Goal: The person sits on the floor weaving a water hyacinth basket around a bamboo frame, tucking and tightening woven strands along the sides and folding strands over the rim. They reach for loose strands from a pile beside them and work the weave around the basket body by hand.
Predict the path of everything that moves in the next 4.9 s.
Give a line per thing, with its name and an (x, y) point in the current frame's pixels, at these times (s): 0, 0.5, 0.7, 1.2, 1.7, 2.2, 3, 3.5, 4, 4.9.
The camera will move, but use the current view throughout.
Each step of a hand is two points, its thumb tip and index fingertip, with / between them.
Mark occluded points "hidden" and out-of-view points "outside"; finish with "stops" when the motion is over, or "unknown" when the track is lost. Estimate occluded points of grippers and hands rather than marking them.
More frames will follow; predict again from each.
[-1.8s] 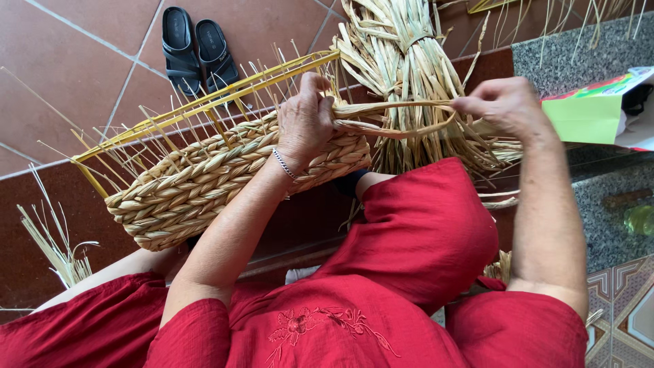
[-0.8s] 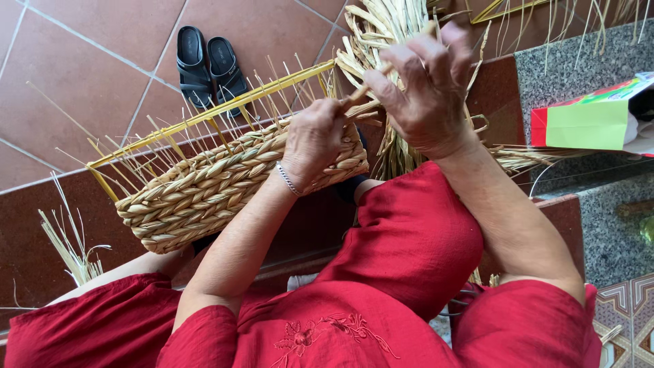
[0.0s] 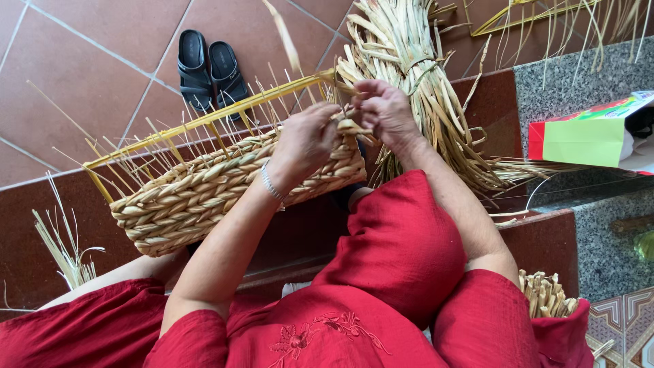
woven water hyacinth basket with yellow frame: (230, 174) (238, 166) (242, 166) (238, 176) (267, 182) (252, 175) (228, 178) stops
dried water hyacinth strand: hidden hidden hidden hidden hidden hidden hidden (517, 260) (479, 155) (467, 124)
left hand: (332, 122)/(335, 117) (226, 189)/(225, 180) (238, 193)/(237, 185) (286, 168)/(291, 159) (315, 128)/(319, 121) (312, 120)/(312, 125) (339, 116)/(338, 123) (337, 116)/(338, 123) (333, 116)/(336, 120) (335, 121)/(340, 130)
right hand: (361, 101)/(356, 86) (393, 73)/(384, 87) (414, 68)/(399, 79) (519, 111)/(482, 114) (522, 296)/(526, 295) (517, 288)/(518, 289) (505, 298)/(521, 296) (518, 268)/(521, 272) (375, 99)/(367, 99) (361, 135)/(359, 128)

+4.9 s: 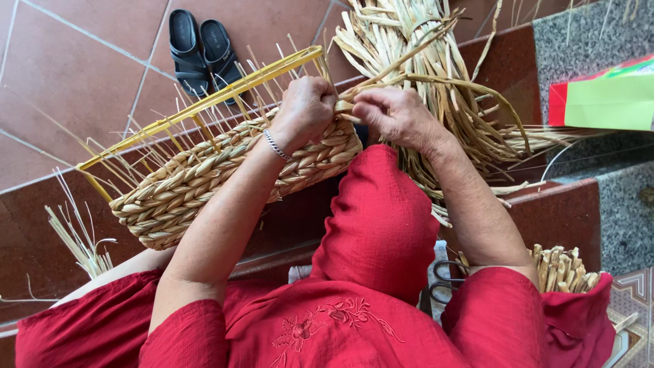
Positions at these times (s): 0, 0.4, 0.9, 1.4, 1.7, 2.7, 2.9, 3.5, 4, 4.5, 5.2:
woven water hyacinth basket with yellow frame: (225, 162) (225, 160) (227, 160) (196, 115) (166, 119) (187, 208) (207, 185) (187, 204) (158, 222) (193, 203) (201, 197)
dried water hyacinth strand: (475, 88) (470, 82) (473, 85) (233, 85) (181, 138) (215, 239) (220, 220) (207, 239) (207, 249) (212, 245) (220, 239)
left hand: (329, 96)/(336, 106) (333, 89)/(335, 110) (344, 96)/(332, 100) (130, 88)/(131, 107) (33, 143)/(50, 156) (119, 214)/(109, 215) (129, 197)/(131, 190) (139, 193)/(139, 196) (168, 237)/(147, 227) (154, 217)/(145, 203) (160, 197)/(142, 194)
right hand: (358, 110)/(356, 101) (371, 85)/(364, 83) (365, 90)/(369, 93) (311, 46)/(314, 53) (264, 52)/(277, 59) (300, 130)/(313, 120) (243, 193)/(230, 179) (185, 213)/(184, 207) (136, 234)/(125, 229) (188, 182)/(183, 174) (204, 217)/(228, 210)

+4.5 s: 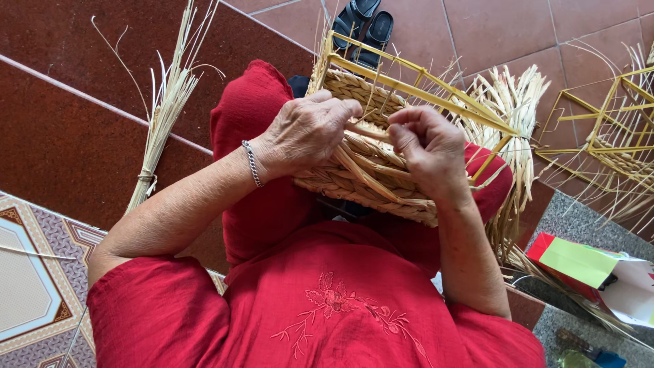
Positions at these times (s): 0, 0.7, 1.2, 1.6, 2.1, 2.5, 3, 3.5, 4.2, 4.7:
dried water hyacinth strand: (366, 178) (361, 178) (367, 171) (372, 157) (387, 147) hidden hidden hidden hidden hidden
left hand: (344, 125)/(355, 111) (346, 114)/(348, 103) (349, 118)/(358, 116) (339, 169)/(367, 142) (359, 153)/(371, 128) (345, 159)/(352, 148) (359, 120)/(357, 119) (359, 128)/(366, 124) (352, 163)/(387, 139) (378, 159)/(392, 135)
right hand: (393, 126)/(393, 118) (368, 154)/(388, 165) (380, 180)/(387, 171) (389, 161)/(402, 154) (414, 145)/(408, 138) (373, 139)/(394, 146) (412, 187)/(429, 189) (535, 248)/(570, 232) (415, 179)/(425, 176) (422, 158)/(426, 154)

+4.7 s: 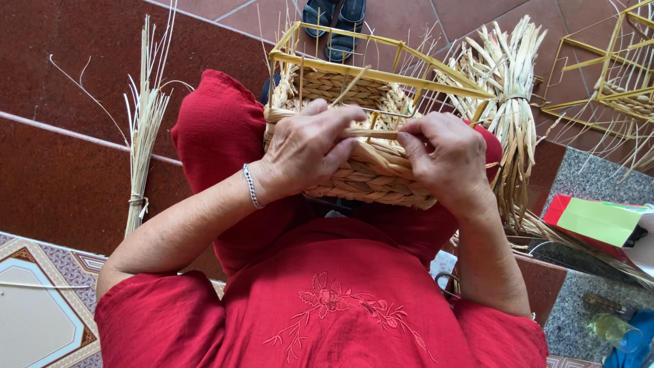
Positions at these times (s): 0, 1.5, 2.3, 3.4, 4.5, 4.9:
woven water hyacinth basket with yellow frame: (360, 125) (356, 155) (314, 151) (349, 143) (365, 125) (363, 122)
dried water hyacinth strand: hidden hidden hidden (495, 294) (465, 158) (458, 150)
left hand: (352, 143)/(361, 115) (321, 149)/(321, 138) (246, 138)/(249, 138) (320, 139)/(321, 131) (337, 151)/(332, 152) (338, 158)/(334, 155)
right hand: (398, 135)/(402, 129) (504, 208)/(519, 209) (476, 310)/(484, 315) (494, 287)/(500, 294) (371, 139)/(383, 138) (360, 133)/(380, 130)

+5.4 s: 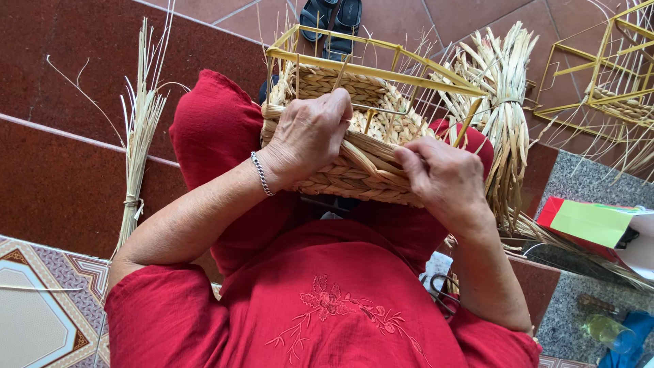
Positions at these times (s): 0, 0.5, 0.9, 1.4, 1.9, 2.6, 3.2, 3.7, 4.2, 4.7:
woven water hyacinth basket with yellow frame: (356, 125) (357, 127) (332, 139) (324, 140) (307, 133) (321, 134) (350, 127) (349, 125) (356, 133) (351, 126)
dried water hyacinth strand: (393, 155) (391, 177) (412, 189) (441, 207) (441, 207) (441, 207) (449, 183) (443, 190) (444, 187) (455, 178)
left hand: (342, 115)/(342, 110) (344, 153)/(357, 132) (327, 148)/(328, 138) (287, 134)/(279, 118) (273, 147)/(287, 118) (307, 150)/(320, 137) (276, 104)/(271, 84) (274, 94)/(270, 75) (353, 76)/(357, 65) (301, 123)/(298, 117)
right hand: (398, 150)/(406, 150) (400, 190)/(405, 175) (431, 192)/(442, 171) (307, 135)/(304, 129) (295, 141)/(296, 124) (308, 144)/(313, 122) (374, 130)/(375, 118) (396, 128)/(400, 128) (398, 130)/(410, 120) (382, 138)/(398, 126)

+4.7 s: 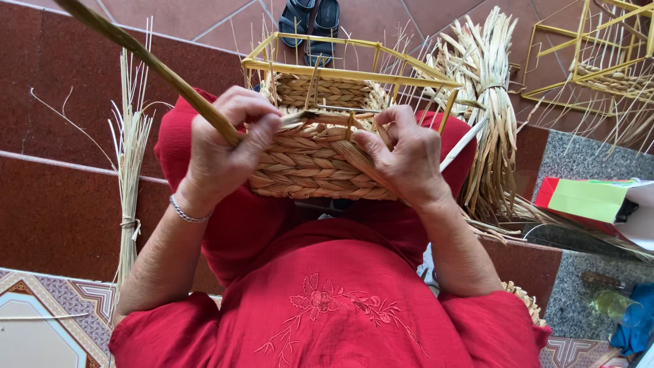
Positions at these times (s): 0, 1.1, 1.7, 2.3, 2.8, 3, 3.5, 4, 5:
dried water hyacinth strand: (441, 167) (407, 204) (407, 204) (401, 193) (405, 172) (376, 150) (401, 141) (394, 159) (418, 163)
left hand: (281, 127)/(278, 121) (246, 93)/(231, 61) (251, 94)/(236, 60) (357, 124)/(349, 130) (338, 155)/(370, 128) (355, 174)/(362, 149) (355, 163)/(352, 158) (359, 121)/(354, 128) (364, 158)/(387, 135)
right hand: (365, 135)/(379, 121) (492, 169)/(473, 172) (562, 179)/(535, 179) (384, 195)/(397, 179) (394, 181)/(402, 163) (395, 151)/(398, 140) (378, 143)/(400, 138) (405, 163)/(415, 163) (418, 177)/(430, 170)

